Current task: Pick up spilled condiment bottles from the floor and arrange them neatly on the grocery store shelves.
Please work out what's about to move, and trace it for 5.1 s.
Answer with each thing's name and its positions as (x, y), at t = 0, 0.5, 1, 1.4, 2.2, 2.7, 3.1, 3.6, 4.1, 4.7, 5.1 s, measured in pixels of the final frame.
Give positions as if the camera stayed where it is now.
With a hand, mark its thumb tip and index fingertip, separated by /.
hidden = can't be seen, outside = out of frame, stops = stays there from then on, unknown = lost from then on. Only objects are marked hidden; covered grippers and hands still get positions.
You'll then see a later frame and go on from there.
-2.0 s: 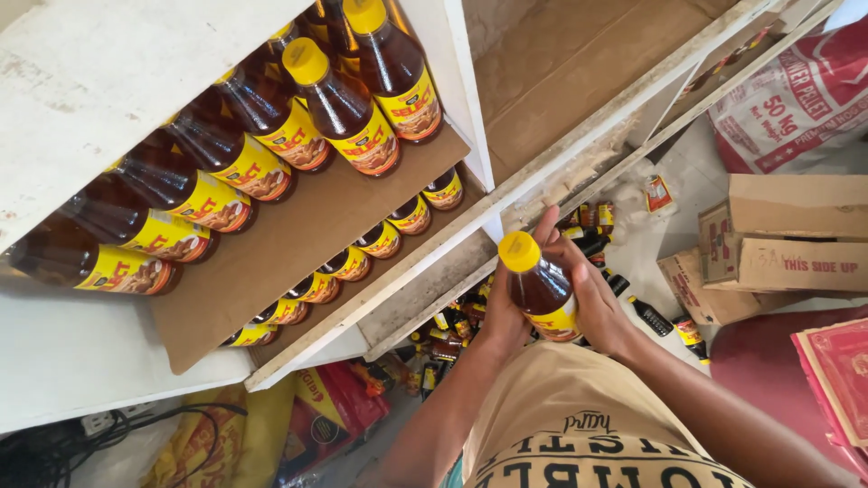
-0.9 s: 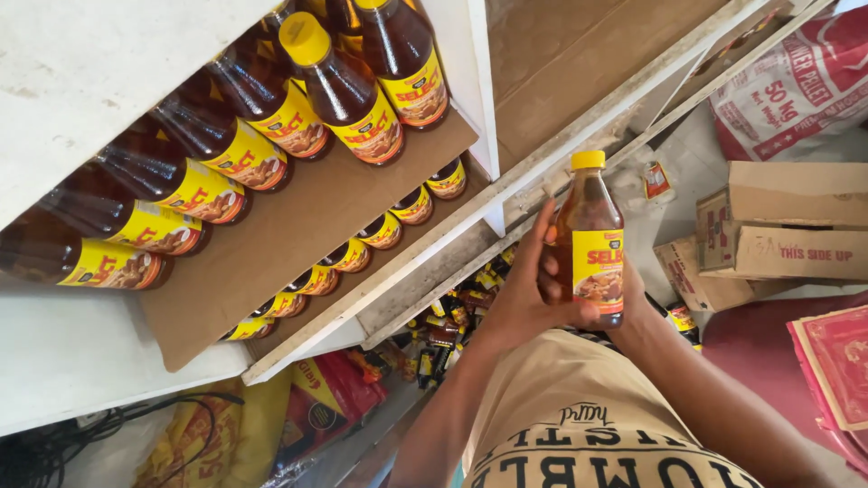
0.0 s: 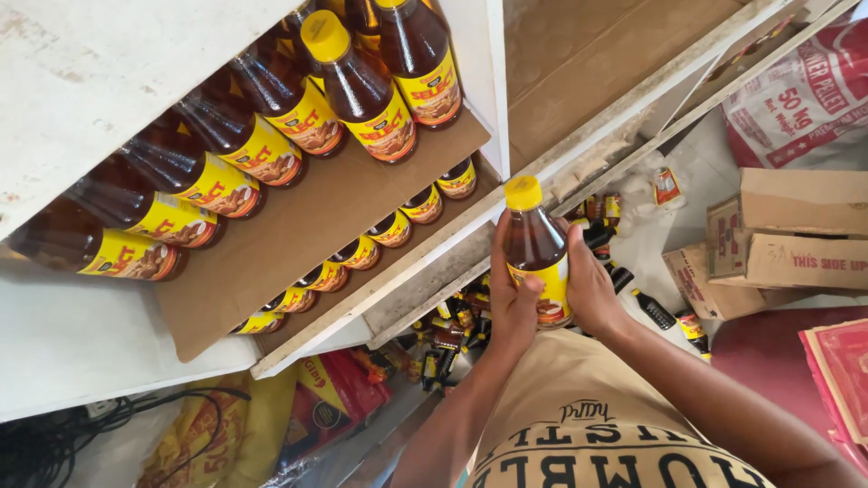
yellow-capped brown sauce bottle: (536, 255) (530, 269) (319, 188) (326, 152) (335, 143) (337, 151) stops
yellow-capped brown sauce bottle: hidden hidden hidden hidden hidden hidden hidden hidden (533, 305) (534, 319) (563, 282)
left hand: (536, 283)/(504, 214) (554, 320)/(495, 229) (379, 222)/(286, 174) (377, 203)/(288, 148) (378, 188)/(306, 149) (374, 217)/(312, 194) (573, 305)/(602, 282) (548, 325)/(550, 320) (537, 324)/(541, 319) (536, 328)/(534, 328) (561, 295)/(564, 289)
right hand: (570, 229)/(538, 222) (562, 223)/(526, 224) (303, 193)/(246, 117) (298, 121)/(265, 89) (318, 98)/(255, 83) (471, 138)/(467, 125) (605, 330)/(596, 325) (595, 342)/(591, 338) (548, 344)/(546, 338) (553, 339)/(551, 335) (571, 338)/(585, 325)

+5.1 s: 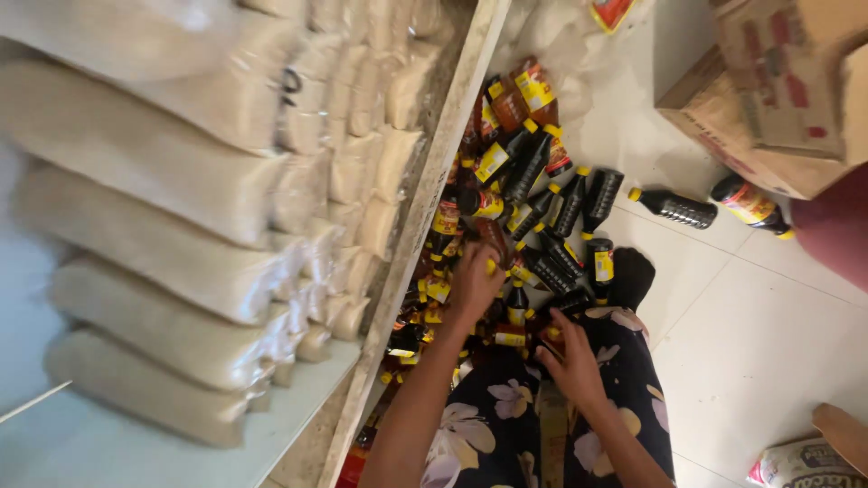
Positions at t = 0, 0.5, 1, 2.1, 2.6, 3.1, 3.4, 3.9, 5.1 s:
yellow-capped brown sauce bottle: (491, 244) outside outside hidden hidden hidden hidden hidden hidden
left hand: (498, 271)/(496, 261) outside unknown
right hand: (540, 352)/(553, 312) outside/(587, 473) unknown

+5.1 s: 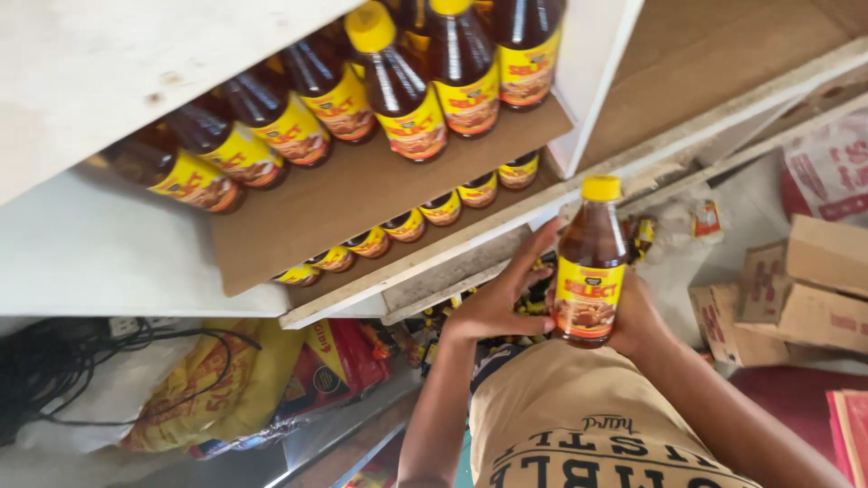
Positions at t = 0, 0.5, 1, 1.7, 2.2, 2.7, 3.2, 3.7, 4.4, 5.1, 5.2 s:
yellow-capped brown sauce bottle: (591, 264) (438, 228) (332, 129) (361, 116) (346, 164) stops
yellow-capped brown sauce bottle: hidden hidden hidden hidden hidden (580, 287) (580, 287) (580, 287) (573, 296) (682, 331) (698, 325)
left hand: (559, 328)/(554, 223) (482, 266)/(398, 209) (386, 156)/(298, 124) (405, 171)/(338, 127) (450, 266)/(411, 249) (628, 313)/(647, 286) (539, 339)/(538, 332) (537, 345)/(540, 333) (560, 310)/(560, 302) (666, 323)/(657, 302) (685, 326)/(678, 299)
right hand: (594, 240)/(566, 237) (492, 203)/(470, 193) (419, 230)/(388, 178) (426, 223)/(407, 169) unknown

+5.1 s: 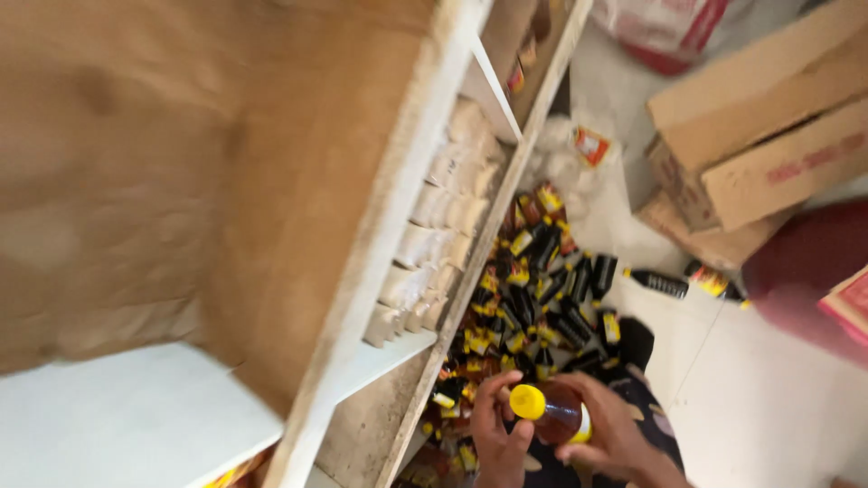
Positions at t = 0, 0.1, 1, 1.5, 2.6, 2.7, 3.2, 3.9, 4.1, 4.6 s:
yellow-capped brown sauce bottle: (553, 412) (536, 447) outside outside outside outside outside outside outside outside
left hand: (529, 420)/(515, 376) (517, 471)/(505, 403) outside outside outside outside outside outside outside outside
right hand: (552, 460)/(554, 382) (567, 465)/(537, 400) outside outside outside outside outside outside outside outside

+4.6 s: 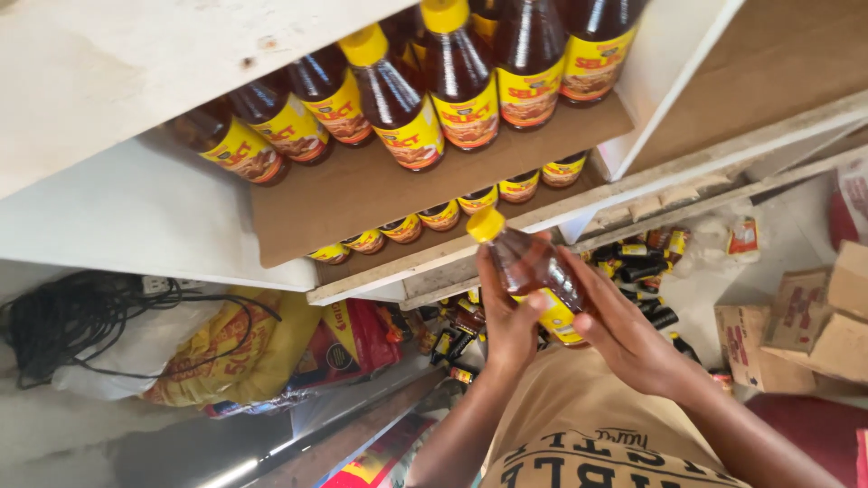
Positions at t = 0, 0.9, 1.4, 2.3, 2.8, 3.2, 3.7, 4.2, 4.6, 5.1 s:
yellow-capped brown sauce bottle: (533, 277) (278, 230) (311, 144) (367, 126) hidden hidden hidden hidden hidden hidden
yellow-capped brown sauce bottle: hidden hidden hidden hidden hidden hidden (560, 287) (577, 303) (594, 318) (640, 353)
left hand: (541, 306)/(499, 235) (399, 241)/(328, 205) (386, 156)/(313, 116) (413, 173)/(330, 147) (652, 362)/(670, 337) (647, 355)/(657, 344) (556, 294)/(561, 275) (571, 271)/(568, 270) (600, 325)/(595, 312) (651, 352)/(636, 344)
right hand: (576, 318)/(563, 250) (482, 283)/(454, 209) (446, 278)/(419, 221) (439, 264)/(417, 210) (601, 332)/(573, 316) (663, 365)/(630, 347) (588, 351)/(578, 347) (584, 344)/(578, 338) (587, 353)/(617, 347) (632, 368)/(659, 354)

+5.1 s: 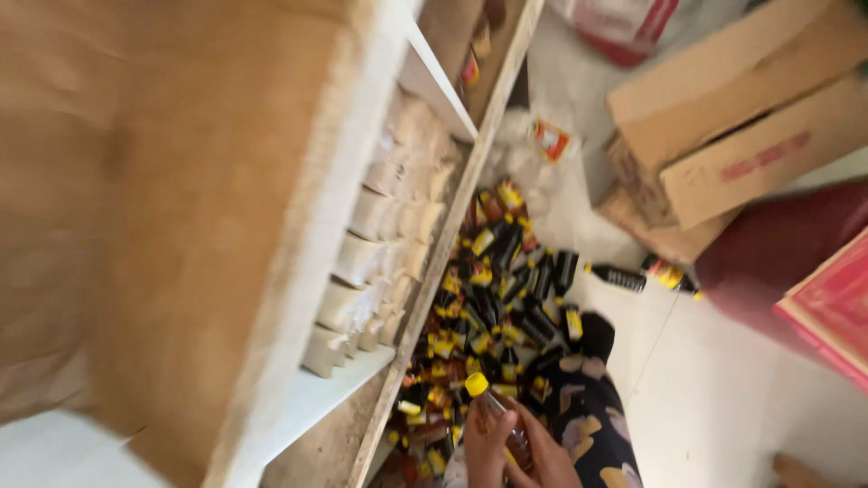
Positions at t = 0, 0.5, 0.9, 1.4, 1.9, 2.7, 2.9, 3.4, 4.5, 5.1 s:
yellow-capped brown sauce bottle: (502, 422) (424, 466) outside outside outside outside outside outside outside outside
left hand: (507, 410)/(499, 397) (427, 451)/(419, 416) outside outside outside outside outside outside outside outside
right hand: (503, 462)/(513, 405) outside/(440, 451) outside outside outside outside outside outside outside outside

